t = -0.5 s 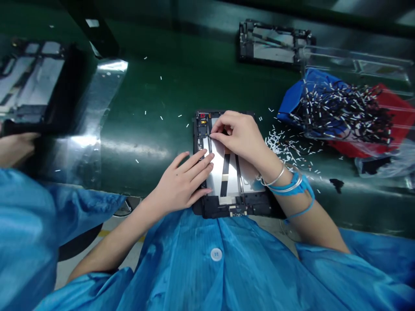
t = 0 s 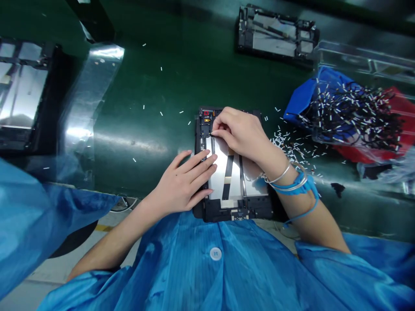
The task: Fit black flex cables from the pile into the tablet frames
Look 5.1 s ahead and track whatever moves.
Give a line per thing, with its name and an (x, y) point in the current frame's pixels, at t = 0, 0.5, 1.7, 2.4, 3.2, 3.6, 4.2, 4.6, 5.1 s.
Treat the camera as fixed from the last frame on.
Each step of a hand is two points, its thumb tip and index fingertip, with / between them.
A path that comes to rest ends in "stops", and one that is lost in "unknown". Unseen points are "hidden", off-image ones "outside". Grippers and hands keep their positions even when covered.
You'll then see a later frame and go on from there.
black tablet frame with silver plates: (231, 165) (231, 165) outside outside stops
black tablet frame with silver plates: (276, 36) (276, 36) (276, 36) (259, 99) (240, 168) (243, 166) stops
thin black flex cable: hidden hidden hidden hidden (333, 130) (368, 161) (308, 181) (280, 167) (277, 179)
left hand: (213, 189)/(217, 168) (200, 190)/(202, 162) outside unknown
right hand: (214, 130)/(214, 134) (259, 149)/(265, 136) (248, 156)/(236, 156) (261, 151)/(254, 157) (334, 127)/(329, 136) (372, 167)/(356, 168) (314, 185)/(311, 182) (330, 174)/(318, 166) (297, 176)/(284, 175)

